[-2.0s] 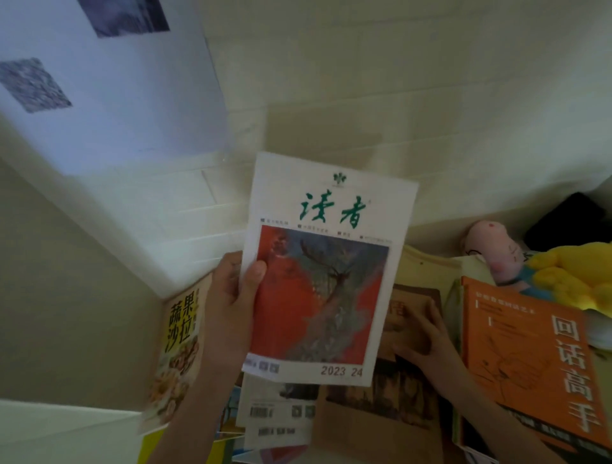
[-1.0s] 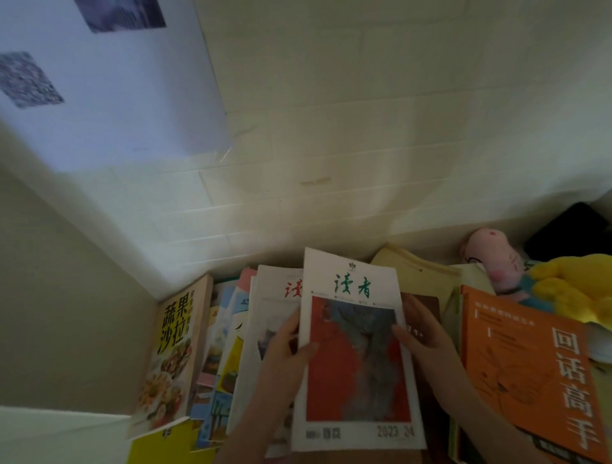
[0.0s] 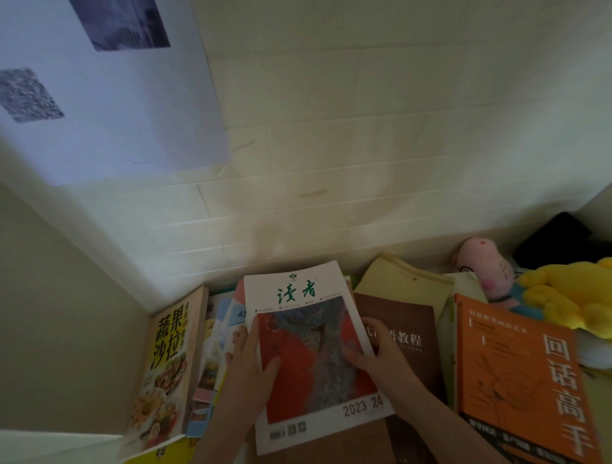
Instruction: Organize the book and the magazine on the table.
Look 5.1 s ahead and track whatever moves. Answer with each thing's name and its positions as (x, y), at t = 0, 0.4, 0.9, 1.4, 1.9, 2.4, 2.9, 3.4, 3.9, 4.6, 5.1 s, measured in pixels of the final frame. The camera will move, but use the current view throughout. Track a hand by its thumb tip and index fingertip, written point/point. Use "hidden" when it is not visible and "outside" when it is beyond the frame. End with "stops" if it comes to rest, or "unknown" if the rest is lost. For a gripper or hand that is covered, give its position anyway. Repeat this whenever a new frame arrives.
white magazine with red deer cover: (311, 352) (321, 356) (351, 344) (382, 344) (396, 334) (410, 329) (408, 326) (492, 396) (542, 432) (393, 392) (391, 387)
tan book with dark photo band: (339, 445) (361, 448) (397, 447) (401, 441) hidden hidden hidden hidden hidden hidden hidden
left hand: (278, 348)/(250, 308) (284, 354)/(265, 311) (310, 338)/(286, 299) (337, 345)/(303, 285) (349, 347)/(311, 286) (365, 334)/(332, 302) (357, 324)/(368, 284) (442, 381)/(442, 320) (487, 416)/(476, 345) (360, 387)/(338, 333) (362, 371)/(336, 319)
right hand: (341, 350)/(349, 321) (351, 351)/(359, 316) (391, 346)/(400, 296) (406, 348)/(447, 299) (421, 355)/(450, 313) (430, 342)/(468, 301) (431, 331)/(456, 285) (520, 386)/(529, 335) (574, 437)/(565, 373) (414, 371)/(421, 329) (412, 382)/(415, 336)

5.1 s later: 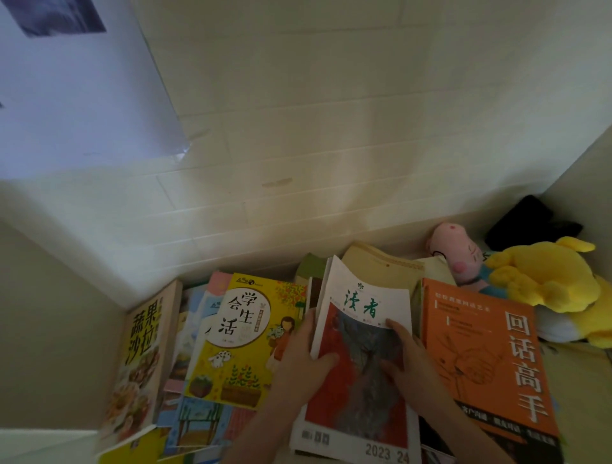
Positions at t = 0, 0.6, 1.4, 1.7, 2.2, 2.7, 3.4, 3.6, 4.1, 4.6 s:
white magazine with red deer cover: (361, 367) (368, 369) (367, 369) (349, 368) (361, 332) (332, 324) (323, 340) (322, 337) (326, 320) (330, 361)
dark brown textbook: (315, 295) (315, 295) (317, 297) (303, 291) (301, 256) (346, 235) (334, 269) (337, 265) hidden hidden
left hand: (332, 353)/(308, 306) (340, 354)/(310, 305) (343, 346)/(325, 301) (327, 359)/(296, 302) (319, 349)/(261, 275) (296, 332)/(258, 272) (294, 338)/(245, 297) (290, 336)/(247, 291) (297, 292)/(277, 280) (302, 329)/(291, 322)
right hand: (382, 362)/(386, 319) (386, 365)/(387, 322) (387, 362)/(389, 319) (372, 361)/(386, 307) (403, 337)/(403, 297) (347, 336)/(367, 297) (342, 356)/(349, 328) (344, 353)/(346, 323) (360, 317)/(372, 286) (354, 346)/(358, 333)

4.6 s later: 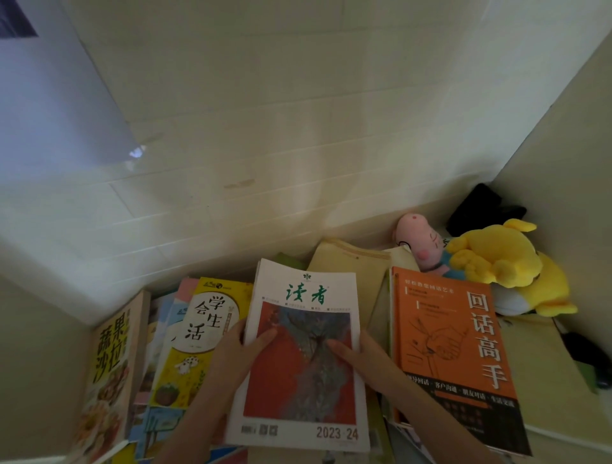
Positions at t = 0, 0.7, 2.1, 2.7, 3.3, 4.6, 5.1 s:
white magazine with red deer cover: (302, 356) (301, 363) (292, 361) (255, 395) stops
small stack of books with yellow 学会生活 cover: (203, 342) (203, 342) (203, 342) (203, 342) (203, 348) (303, 318) (308, 324)
left hand: (274, 328)/(263, 322) (259, 337)/(243, 304) (278, 349)/(242, 317) (178, 350)/(161, 324) (199, 351)/(165, 327) (285, 344)/(248, 293) (285, 319)/(240, 269)
right hand: (325, 340)/(329, 327) (319, 377)/(355, 312) (328, 366)/(338, 330) (297, 369)/(327, 308) (283, 391)/(307, 318) (321, 335)/(363, 277) (329, 335)/(371, 278)

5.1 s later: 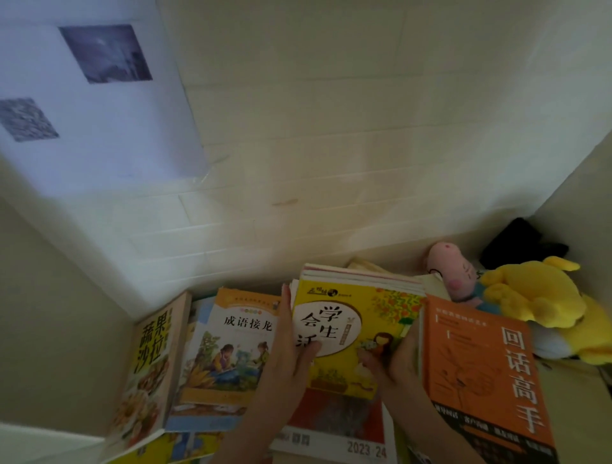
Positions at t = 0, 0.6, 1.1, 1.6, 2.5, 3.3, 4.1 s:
small stack of books with yellow 学会生活 cover: (349, 337) (320, 376) (307, 379) (330, 453) stops
orange-and-white 成语接龙 book bundled with a blue book: (234, 349) (234, 349) (233, 354) (239, 349) (341, 345) (345, 336) (337, 370)
left hand: (323, 330)/(287, 280) (310, 350)/(273, 312) (220, 349)/(190, 320) (227, 333)/(224, 296) (324, 358)/(302, 296) (329, 353)/(296, 291) (322, 437)/(286, 348)
right hand: (360, 353)/(404, 301) (341, 370)/(350, 326) (340, 372)/(344, 336) (338, 375)/(345, 338) (349, 366)/(379, 324) (360, 372)/(370, 319) (355, 389)/(365, 336)

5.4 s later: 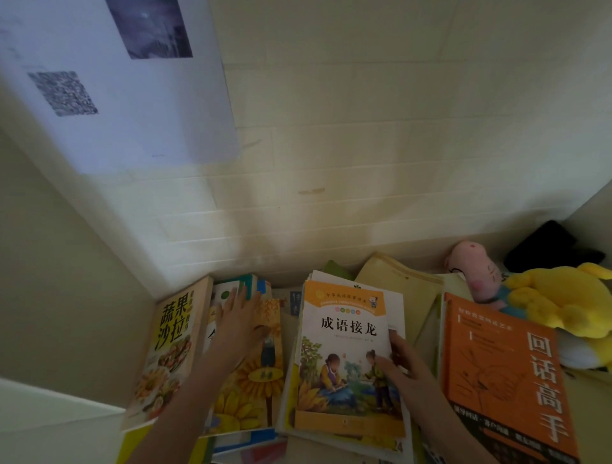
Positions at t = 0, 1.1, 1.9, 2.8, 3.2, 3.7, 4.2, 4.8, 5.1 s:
学会理解 book with sunflower cover: (247, 368) (333, 331) (348, 356) (345, 360) (364, 436) stops
peach salad recipe book: (170, 349) (170, 349) (170, 349) (170, 349) (171, 351) (196, 323) (358, 343) (376, 325) (380, 331)
left hand: (270, 322)/(257, 286) (358, 276)/(355, 239) (336, 351)/(298, 301) (275, 334)/(259, 309) (208, 346)/(191, 344) (205, 311)/(208, 314) (351, 337)/(360, 317) (328, 323)/(283, 261) (336, 330)/(320, 300)
right hand: (371, 353)/(379, 325) (357, 342)/(351, 301) (365, 364)/(383, 336) (360, 360)/(401, 318) (353, 359)/(367, 321) (327, 333)/(323, 303) (376, 325)/(386, 293) (400, 331)/(454, 277) (404, 342)/(461, 294)

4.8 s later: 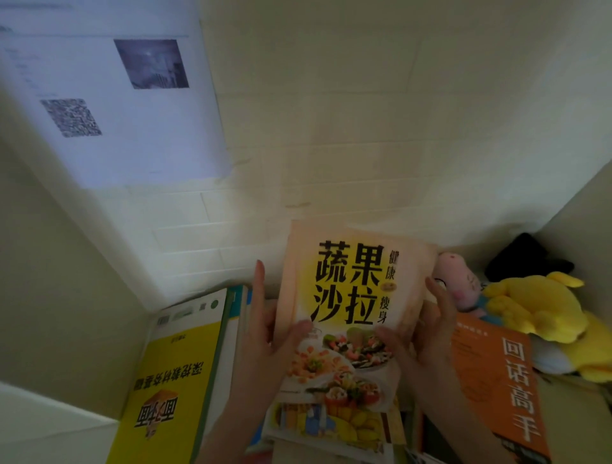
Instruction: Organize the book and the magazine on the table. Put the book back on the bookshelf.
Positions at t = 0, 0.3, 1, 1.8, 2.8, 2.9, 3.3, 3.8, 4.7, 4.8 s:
peach salad recipe book: (349, 323) (354, 330) (363, 358) hidden outside outside outside outside hidden hidden
left hand: (311, 326)/(269, 269) (318, 333)/(303, 305) (316, 341)/(301, 315) outside outside outside outside outside (219, 388)/(199, 354) (219, 387)/(201, 352)
right hand: (377, 333)/(422, 282) (382, 344)/(428, 297) (388, 349)/(431, 306) outside outside outside outside outside (211, 388)/(224, 368) (211, 386)/(224, 366)

